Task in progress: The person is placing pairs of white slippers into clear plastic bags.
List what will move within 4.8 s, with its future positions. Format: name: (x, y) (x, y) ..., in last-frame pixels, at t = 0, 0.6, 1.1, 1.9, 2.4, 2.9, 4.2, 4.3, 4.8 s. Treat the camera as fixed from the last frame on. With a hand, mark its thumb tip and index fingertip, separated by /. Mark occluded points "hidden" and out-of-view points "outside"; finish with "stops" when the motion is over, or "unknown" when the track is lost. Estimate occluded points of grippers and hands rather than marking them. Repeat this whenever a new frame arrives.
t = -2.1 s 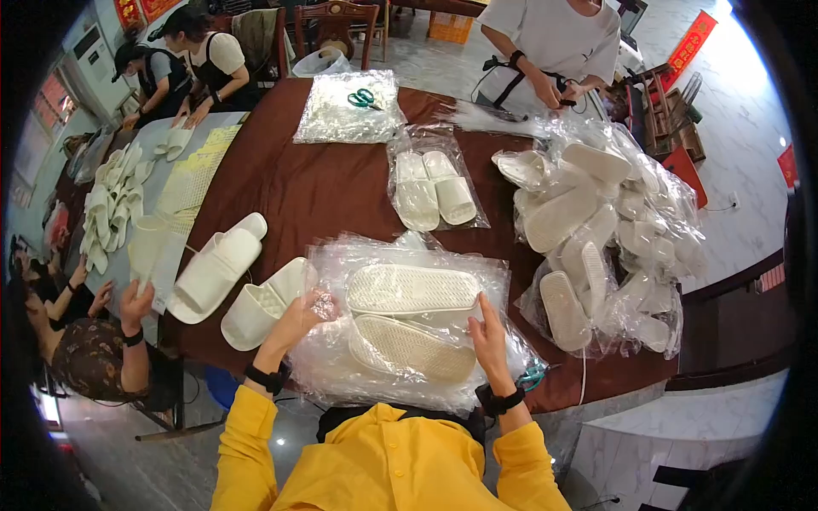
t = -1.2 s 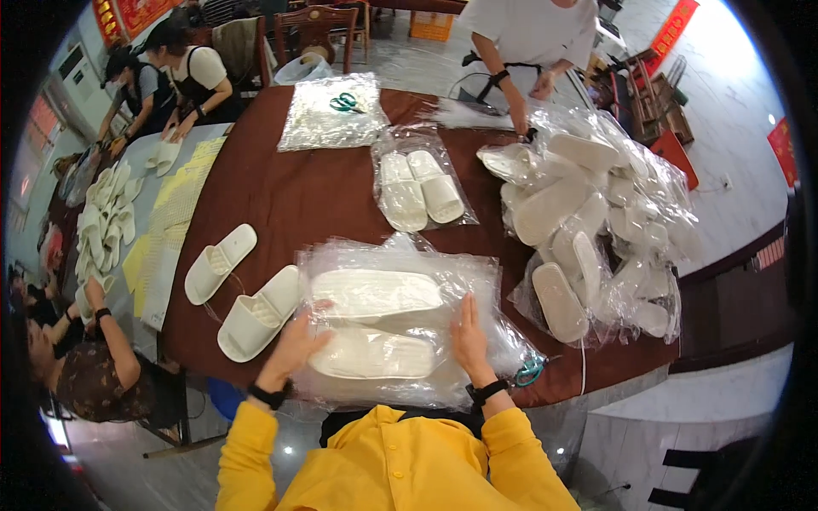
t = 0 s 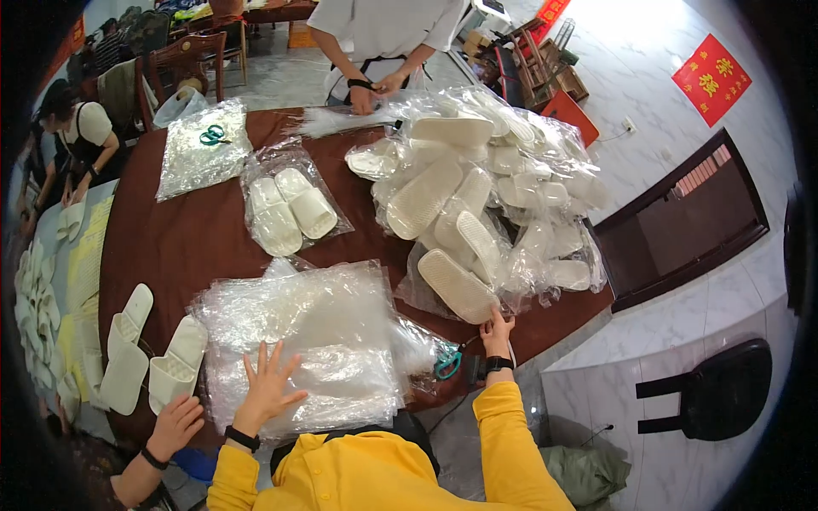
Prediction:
stack of clear plastic bags: (300, 347) (300, 347) (300, 347) (271, 355) (240, 383) (116, 321) hidden hidden hidden
long packet of white tag fasteners: (412, 342) (412, 342) (412, 342) (412, 342) (412, 342) hidden (318, 298) stops
pair of white slippers: (465, 271) (476, 269) (288, 346) (257, 363) (231, 420) (201, 457) (202, 401) (205, 399) (190, 397)
clear plastic bag: (458, 275) (484, 268) (281, 347) (255, 360) (234, 419) (211, 448) (177, 354) (184, 351) (97, 298)
left hand: (307, 396)/(296, 357) (313, 393)/(302, 355) (303, 399)/(297, 365) (301, 434)/(299, 402) (295, 460)/(294, 433) (277, 493)/(269, 470) (164, 392)/(161, 391) (170, 381)/(168, 379) (71, 310)/(73, 301)
right hand: (497, 307)/(504, 309) (535, 252)/(542, 233) (365, 299)/(372, 274) (323, 304)/(320, 286) (272, 376)/(236, 365) (162, 241)/(156, 217) (386, 350)/(384, 318) stops

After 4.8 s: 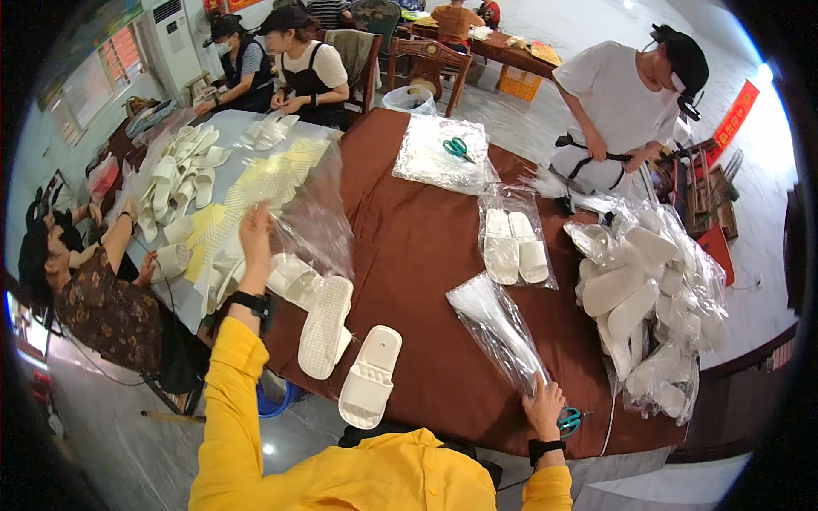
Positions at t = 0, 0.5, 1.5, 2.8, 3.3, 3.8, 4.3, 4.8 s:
long packet of white tag fasteners: (498, 330) (499, 330) (564, 342) (540, 346) (542, 354) (542, 347) stops
pair of white slippers: (348, 353) (348, 353) (348, 353) (348, 353) (340, 330) (300, 296) stops
clear plastic bag: (304, 217) (392, 273) (493, 354) (478, 375) (470, 381) stops
clear plastic bag: hidden hidden (632, 304) (632, 304) (632, 304) (632, 304) (632, 304) (626, 285)
left hand: (265, 208)/(269, 203) (376, 343)/(393, 334) (463, 355)/(481, 339) (462, 436)/(478, 426) (348, 364)/(361, 345) (396, 354)/(409, 334) (414, 419)/(436, 399) (424, 425)/(440, 404)
right hand: (525, 399)/(541, 373) (525, 398)/(540, 373) (584, 388)/(594, 368) (533, 410)/(546, 388) (529, 414)/(547, 390) (569, 423)/(579, 411) (598, 359)/(607, 347) (605, 318)/(605, 321)

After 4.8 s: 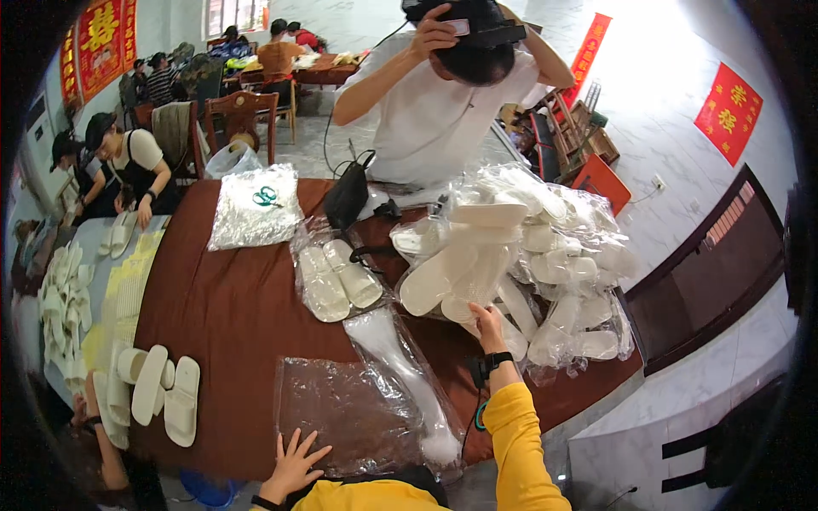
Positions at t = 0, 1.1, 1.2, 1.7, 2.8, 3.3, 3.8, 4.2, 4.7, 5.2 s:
long packet of white tag fasteners: (403, 373) (403, 373) (403, 373) (403, 373) (403, 373) (403, 373) (403, 373) (398, 376) (421, 355) (432, 352)
pair of white slippers: (460, 275) (241, 387) (243, 387) (233, 395) (180, 355) (151, 353) (114, 329) hidden hidden hidden
clear plastic bag: (460, 275) (245, 389) (246, 387) (237, 399) (198, 354) (214, 385) (299, 401) (337, 399) (353, 409) (353, 409)
left hand: (326, 475)/(330, 451) (273, 422)/(254, 406) (273, 423)/(255, 406) (229, 388)/(236, 374) (283, 405)/(277, 383) (177, 335)/(169, 317) (187, 361)/(191, 350) (336, 437)/(345, 413) (348, 469)/(364, 425) (356, 467)/(378, 439)
right hand: (468, 308)/(474, 309) (312, 373)/(307, 356) (315, 375)/(308, 360) (337, 455)/(323, 443) (201, 364)/(205, 343) (287, 405)/(282, 361) (393, 416)/(388, 400) (419, 418)/(415, 404) (471, 400)/(466, 381) (464, 385)/(467, 371)

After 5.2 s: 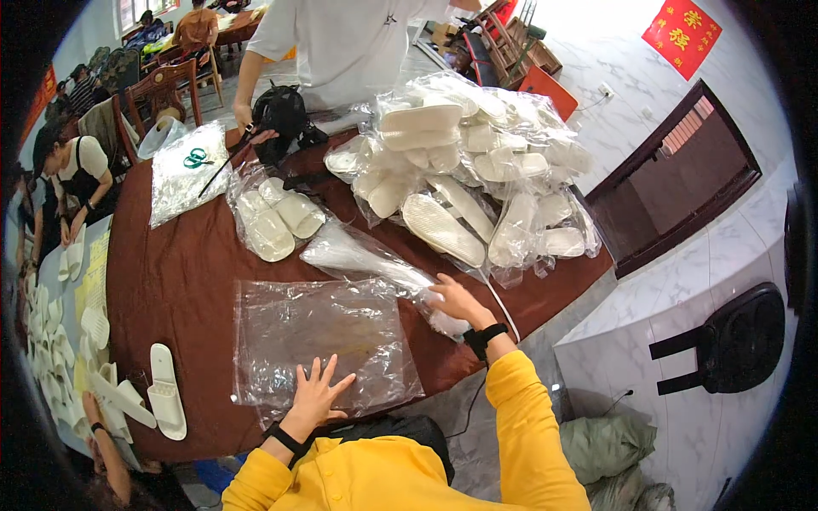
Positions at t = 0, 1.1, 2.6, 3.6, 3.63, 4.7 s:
pair of white slippers: (450, 224) (398, 215) (139, 320) (139, 320) (139, 320) hidden
clear plastic bag: (450, 225) (404, 219) (214, 359) (326, 345) (323, 346) (312, 351)
pair of white slippers: (518, 227) (518, 227) (518, 227) (518, 227) (518, 227) (363, 257)
clear plastic bag: (518, 230) (518, 230) (518, 230) (518, 230) (518, 230) (372, 232)
left hand: (339, 411)/(352, 376) (345, 374)/(336, 344) (234, 430)/(234, 396) (316, 408)/(305, 367) (316, 408)/(304, 367) (324, 370)/(290, 317)
right hand: (425, 299)/(425, 284) (453, 174)/(448, 166) (268, 307)/(222, 291) (394, 352)/(388, 336) (402, 341)/(399, 327) (453, 206)/(458, 163)

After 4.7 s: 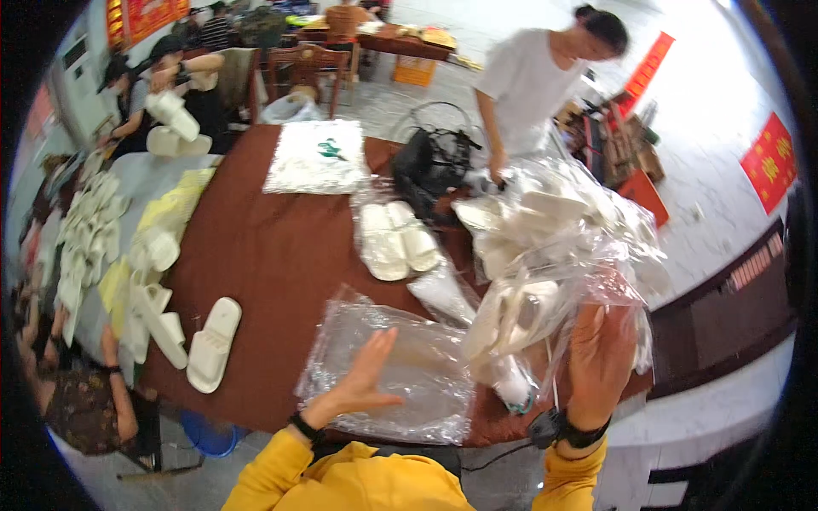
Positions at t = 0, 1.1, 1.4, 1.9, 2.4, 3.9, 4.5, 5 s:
pair of white slippers: (514, 319) (190, 261) (214, 286) (220, 282) (246, 287) (233, 286) stops
clear plastic bag: (543, 307) (209, 240) (228, 269) (256, 293) (301, 282) (382, 371) stops
pair of white slippers: (548, 212) (548, 212) (548, 212) (548, 212) (548, 212) (548, 212) (539, 237) (486, 219)
clear plastic bag: (547, 214) (547, 214) (547, 214) (547, 214) (547, 214) (547, 214) (540, 237) (484, 210)
left hand: (405, 395)/(395, 338) (211, 301)/(221, 291) (233, 317)/(236, 311) (270, 349)/(279, 336) (315, 345)/(306, 312) (374, 410)/(382, 378) (357, 435)/(365, 398) (389, 411)/(395, 380)
right hand: (598, 307)/(607, 273) (269, 259)/(297, 225) (283, 286)/(282, 267) (296, 290)/(320, 267) (332, 309)/(327, 243) (597, 293)/(594, 272) (562, 227)/(565, 210) (544, 217)/(552, 184)

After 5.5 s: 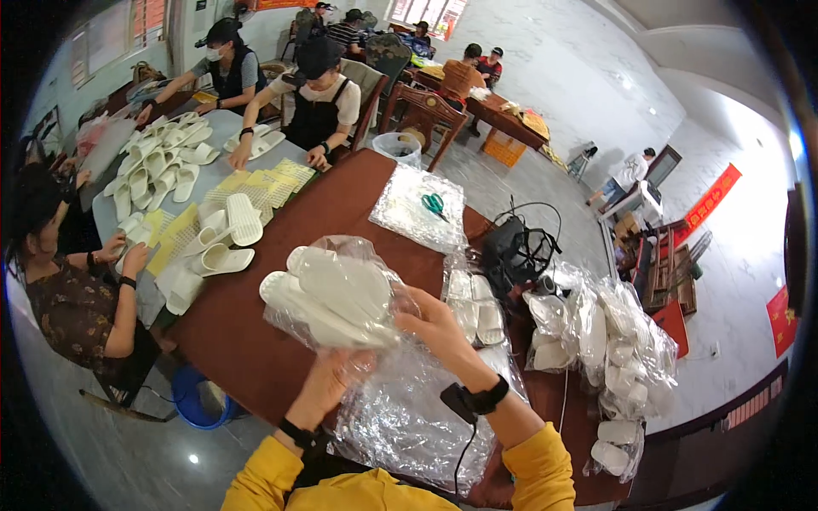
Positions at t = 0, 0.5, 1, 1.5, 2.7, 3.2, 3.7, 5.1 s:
pair of white slippers: (332, 296) (307, 286) (296, 251) (314, 256) stops
clear plastic bag: (343, 296) (304, 284) (312, 261) (375, 313) (431, 411) (435, 415) (429, 415) (427, 418)
left hand: (353, 353)/(361, 334) (281, 315)/(285, 303) (285, 323)/(283, 297) (329, 342)/(293, 302) (347, 409)/(350, 393) (377, 379)/(369, 361) (400, 380)/(393, 383) (408, 417)/(426, 391)
right hand: (398, 315)/(396, 288) (357, 283)/(348, 265) (363, 258)/(362, 225) (429, 296)/(434, 269) (505, 392)/(499, 386) (512, 385)/(506, 380) (511, 388)/(507, 382) (471, 447)/(473, 432)

